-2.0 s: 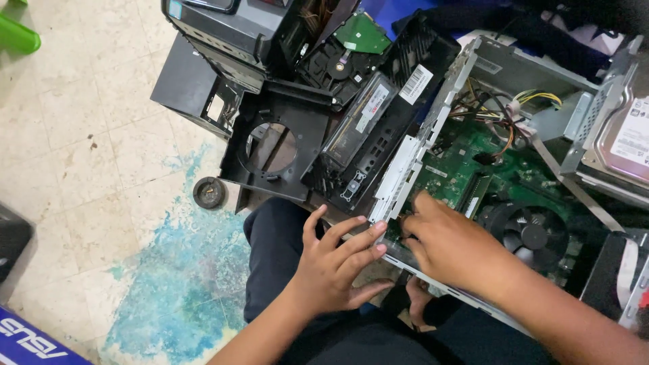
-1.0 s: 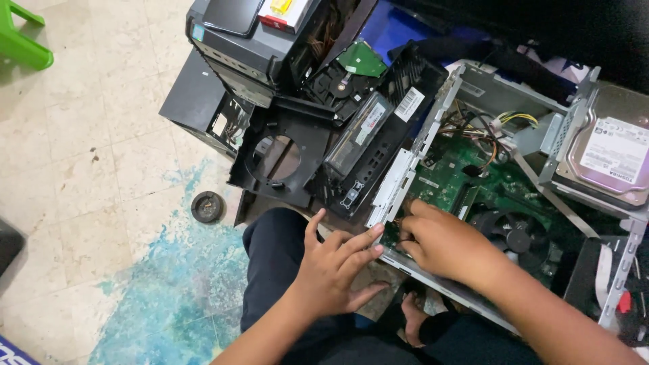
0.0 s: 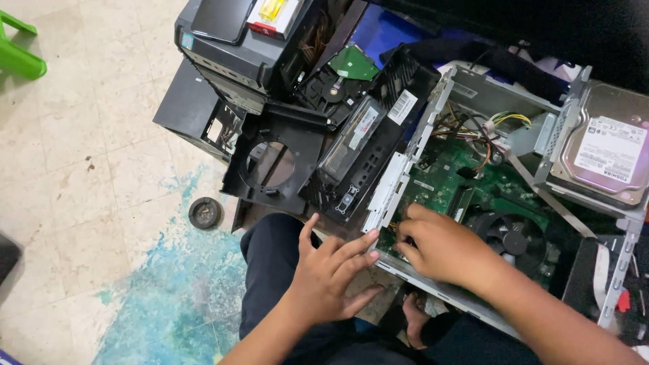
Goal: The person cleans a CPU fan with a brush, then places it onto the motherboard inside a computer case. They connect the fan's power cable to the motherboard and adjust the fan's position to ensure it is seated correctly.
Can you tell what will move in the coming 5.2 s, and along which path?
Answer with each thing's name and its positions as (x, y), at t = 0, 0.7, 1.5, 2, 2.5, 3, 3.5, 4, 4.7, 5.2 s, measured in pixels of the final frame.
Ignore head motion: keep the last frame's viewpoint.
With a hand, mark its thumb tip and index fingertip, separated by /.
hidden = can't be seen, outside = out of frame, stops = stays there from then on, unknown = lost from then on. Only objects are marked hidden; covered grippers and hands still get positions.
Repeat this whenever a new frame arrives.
left hand: (384, 286)/(381, 247) (384, 284)/(382, 248) (390, 296)/(380, 257) (431, 268)/(445, 259) (424, 282)/(431, 279) (486, 292)/(475, 269) (495, 290)/(540, 221) (495, 286)/(535, 217) (485, 275)/(529, 214) (484, 281)/(523, 219)
right hand: (396, 248)/(404, 249) (397, 250)/(402, 246) (397, 253)/(397, 247) (460, 281)/(444, 257) (549, 317)/(539, 305) (574, 266)/(576, 245) (536, 276)/(541, 276) (512, 283)/(523, 277) (510, 280)/(519, 273) (508, 287)/(518, 278)

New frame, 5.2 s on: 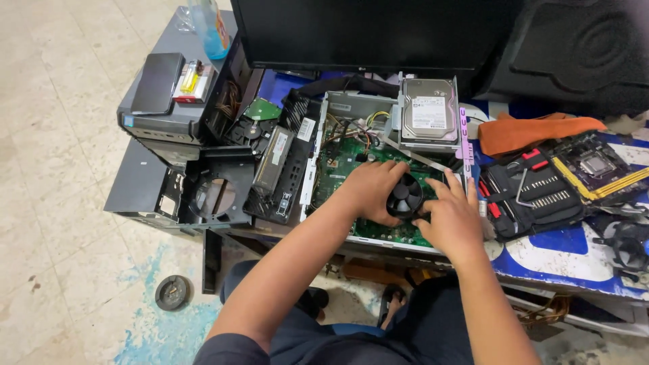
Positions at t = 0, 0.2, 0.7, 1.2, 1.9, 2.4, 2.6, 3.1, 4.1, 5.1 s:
left hand: (397, 223)/(404, 172) (397, 222)/(404, 172) (399, 223)/(408, 170) (399, 221)/(409, 170) (400, 222)/(410, 168) (398, 222)/(413, 169) (403, 226)/(413, 170) (399, 217)/(404, 169) (401, 217)/(403, 168) (396, 164)/(408, 168)
right hand: (417, 224)/(421, 216) (417, 222)/(421, 215) (418, 223)/(422, 216) (411, 223)/(420, 217) (415, 223)/(422, 217) (416, 225)/(424, 218) (418, 224)/(423, 218) (419, 224)/(423, 217) (419, 221)/(425, 213) (382, 208)/(386, 217)

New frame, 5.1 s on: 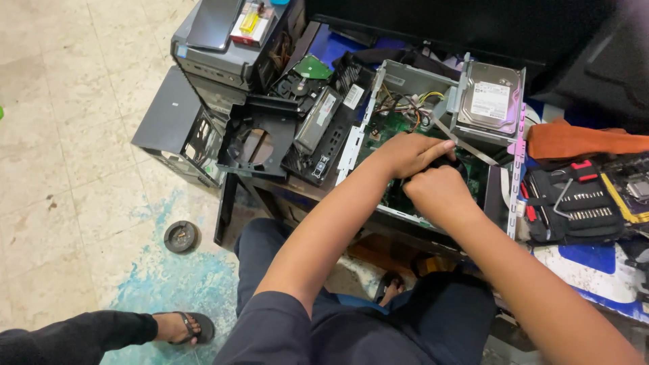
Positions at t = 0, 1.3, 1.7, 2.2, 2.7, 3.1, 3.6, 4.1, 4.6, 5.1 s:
black round CPU cooler fan: (442, 170) (435, 177) (433, 179) (434, 179) (433, 179) (433, 179) (432, 180) (444, 177) stops
left hand: (451, 144)/(457, 152) (378, 165)/(385, 154) (377, 170)/(382, 158) (378, 171)/(382, 160) (378, 172)/(382, 162) (378, 173)/(382, 164) (379, 174)/(380, 165) (414, 193)/(405, 182) (410, 195)/(407, 189) (412, 193)/(408, 187)
right hand: (420, 188)/(422, 197) (417, 201)/(412, 187) (416, 199)/(412, 189) (415, 198)/(416, 189) (417, 197)/(414, 187) (417, 197)/(415, 191) (416, 198)/(418, 192) (455, 193)/(457, 161) (453, 203)/(451, 162) (453, 203)/(457, 160)

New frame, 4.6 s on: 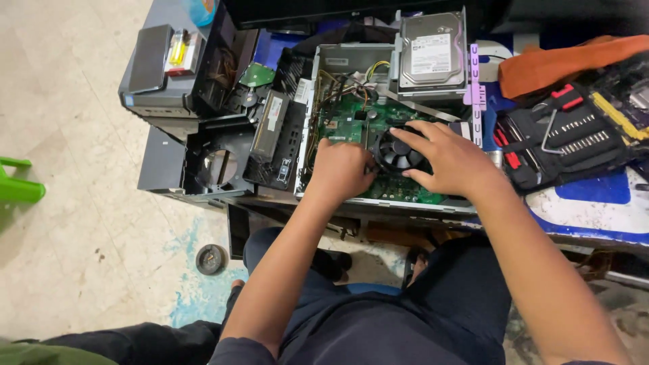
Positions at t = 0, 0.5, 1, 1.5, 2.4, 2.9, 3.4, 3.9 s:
left hand: (370, 176)/(368, 170) (371, 174)/(368, 168) (372, 175)/(367, 169) (371, 174)/(367, 170) (366, 171)/(364, 170) (371, 173)/(365, 170) (399, 168)/(399, 130) (404, 173)/(405, 125)
right hand: (406, 175)/(394, 134) (407, 175)/(400, 130) (409, 178)/(401, 132) (408, 180)/(402, 133) (409, 179)/(403, 131) (406, 175)/(409, 119) (426, 183)/(431, 170) (426, 179)/(429, 175)

